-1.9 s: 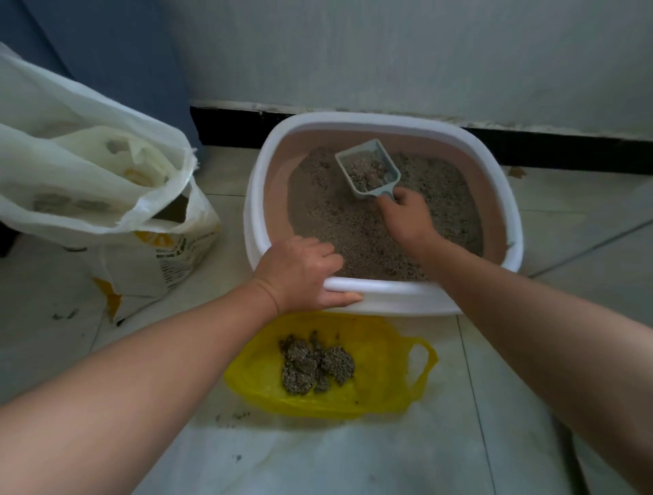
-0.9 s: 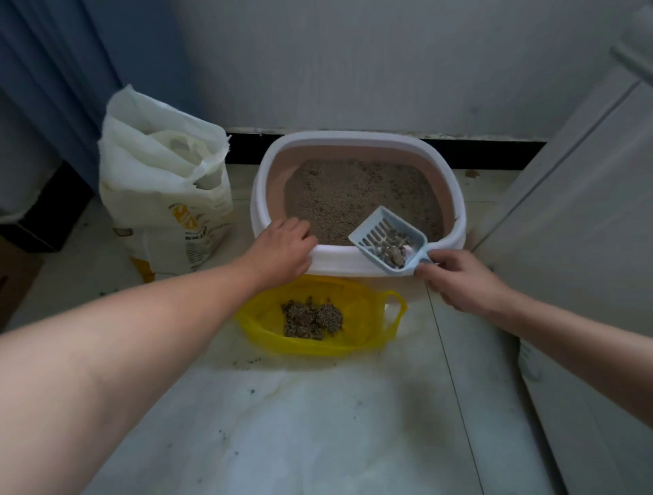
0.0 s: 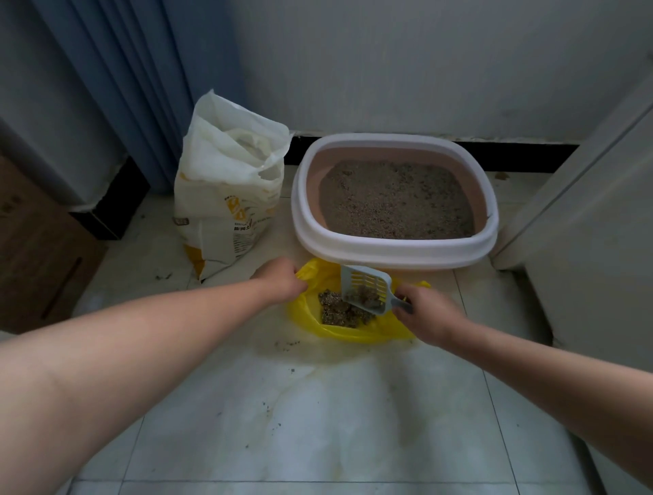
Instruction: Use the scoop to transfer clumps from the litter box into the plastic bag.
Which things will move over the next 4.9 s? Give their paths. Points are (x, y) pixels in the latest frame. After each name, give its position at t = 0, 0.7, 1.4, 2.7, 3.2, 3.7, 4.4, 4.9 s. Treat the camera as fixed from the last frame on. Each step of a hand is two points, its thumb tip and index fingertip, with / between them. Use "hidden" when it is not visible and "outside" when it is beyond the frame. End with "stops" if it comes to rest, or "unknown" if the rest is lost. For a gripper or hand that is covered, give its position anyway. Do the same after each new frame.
light blue litter scoop: (369, 291) (370, 288) (391, 259) (431, 227) (417, 202) (406, 182) (393, 182) (396, 188)
yellow plastic bag: (345, 306) (351, 307) (359, 306) stops
left hand: (301, 287)/(293, 289) (308, 282)/(299, 285) (335, 246)/(329, 233) (371, 242)/(344, 236) (379, 235)/(347, 232) (380, 234)/(349, 230) (380, 236)/(348, 233) (377, 239)/(349, 235)
right hand: (394, 301)/(401, 307) (397, 297)/(397, 297) (424, 271)/(428, 292) (451, 220)/(459, 228) unknown

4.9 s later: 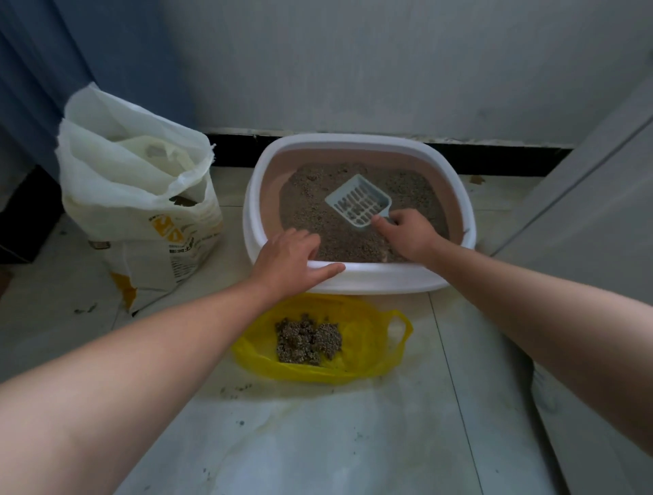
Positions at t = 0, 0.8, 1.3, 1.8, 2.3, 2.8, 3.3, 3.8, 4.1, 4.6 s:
light blue litter scoop: (361, 202) (358, 314) (307, 349) (321, 353) (337, 362) (354, 378) (463, 350) (482, 344) (479, 340) (468, 344)
left hand: (340, 265)/(306, 260) (269, 301)/(255, 281) (242, 322)/(236, 332) (247, 317)/(240, 324) (262, 313)/(252, 320) (268, 315)/(256, 320) (285, 312)/(271, 321) (280, 319)/(268, 324) stops
right hand: (375, 213)/(381, 234) (380, 310)/(391, 324) (346, 319)/(354, 321) (361, 328)/(362, 317) (372, 339)/(373, 326) (381, 345)/(386, 342) (466, 356)/(471, 361) (474, 358)/(473, 355) (469, 351)/(473, 356) (451, 359)/(468, 369)

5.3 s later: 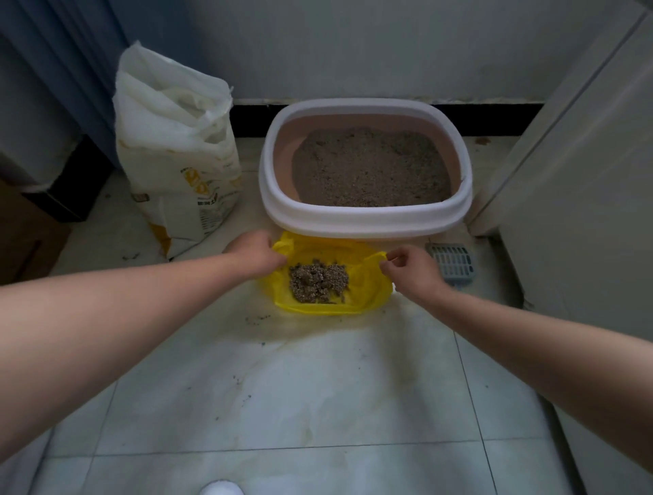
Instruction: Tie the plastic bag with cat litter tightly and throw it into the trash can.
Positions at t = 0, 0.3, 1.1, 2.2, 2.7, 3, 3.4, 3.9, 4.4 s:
yellow plastic bag: (329, 278) (333, 270) (350, 253) (390, 233) (390, 237) (393, 245) (391, 249) (383, 243) (376, 244)
left hand: (286, 258)/(273, 261) (308, 223)/(312, 214) (366, 160)/(368, 147) (396, 148)/(391, 171) (408, 177)/(402, 193) (423, 198)/(403, 207) (385, 198)/(398, 206) (396, 189)/(386, 190) (345, 206)/(338, 206)
right hand: (380, 259)/(385, 260) (387, 225)/(392, 234) (427, 181)/(427, 188) (444, 127)/(441, 134) (424, 165)/(419, 159) (425, 166)/(428, 167) (417, 182)/(430, 190) (403, 181)/(399, 195) (446, 207)/(443, 216)

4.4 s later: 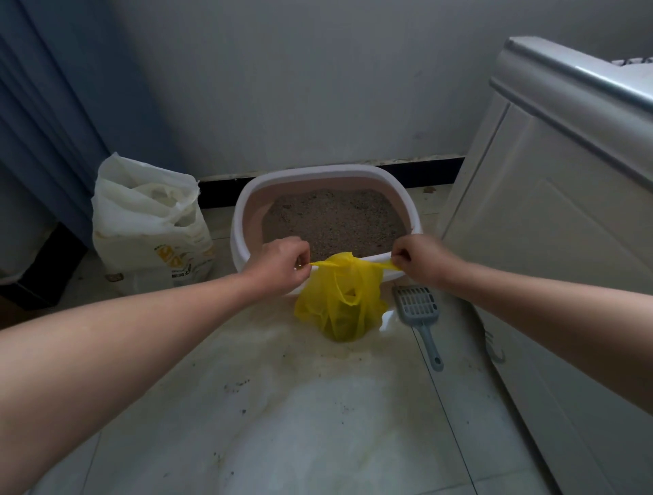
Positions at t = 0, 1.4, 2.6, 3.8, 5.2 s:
left hand: (309, 265)/(303, 266) (343, 264)/(328, 275) (285, 288)/(267, 296) (352, 280)/(347, 277) unknown
right hand: (397, 256)/(397, 264) (392, 260)/(395, 265) (419, 274)/(423, 285) (396, 258)/(395, 267) unknown

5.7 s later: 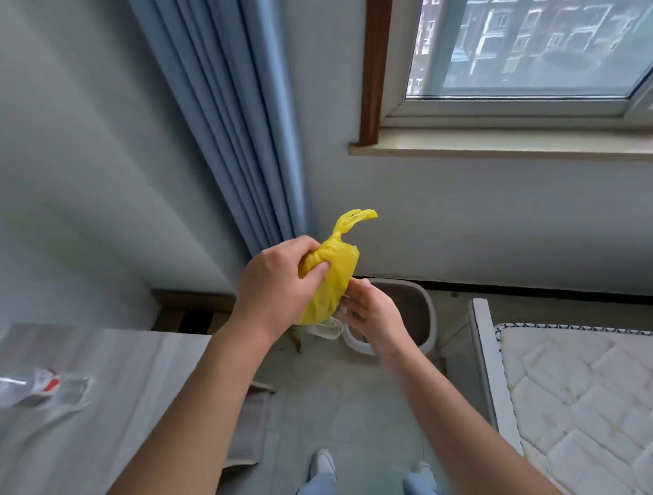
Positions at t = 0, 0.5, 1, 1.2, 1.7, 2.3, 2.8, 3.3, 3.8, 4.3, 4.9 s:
yellow plastic bag: (329, 276) (293, 352) outside outside hidden hidden hidden hidden hidden hidden hidden
left hand: (329, 259)/(324, 255) (282, 343)/(269, 340) outside unknown
right hand: (353, 281)/(334, 286) (320, 333)/(306, 349) outside outside unknown

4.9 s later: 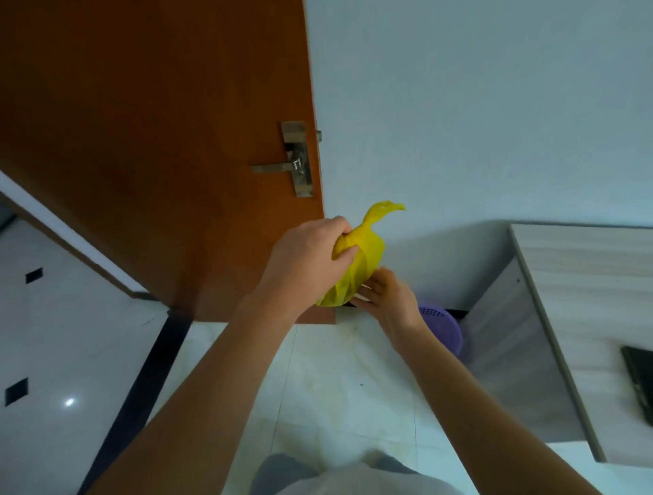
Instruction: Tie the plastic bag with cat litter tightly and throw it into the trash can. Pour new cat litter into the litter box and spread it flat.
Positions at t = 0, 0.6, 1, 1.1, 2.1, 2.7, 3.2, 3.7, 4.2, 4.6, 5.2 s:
yellow plastic bag: (353, 262) (428, 236) (427, 233) (428, 234) (439, 278) (425, 320) (426, 335) (422, 338) (429, 332) hidden hidden
left hand: (356, 245)/(348, 235) (426, 220)/(424, 212) (431, 212)/(430, 205) (433, 213)/(432, 206) (441, 267)/(440, 264) (425, 313)/(426, 310) (421, 333)/(417, 333) (421, 329)/(423, 327) (438, 323)/(432, 324) (471, 313)/(462, 312) (560, 330)/(550, 323)
right hand: (374, 273)/(356, 274) (441, 261)/(429, 257) (439, 258)/(425, 252) (446, 262)/(428, 255) (440, 290)/(433, 288) (421, 327)/(417, 328) (427, 343)/(422, 342) (434, 341)/(427, 342) (445, 338)/(441, 344) (476, 332)/(477, 339) (589, 371)/(600, 384)

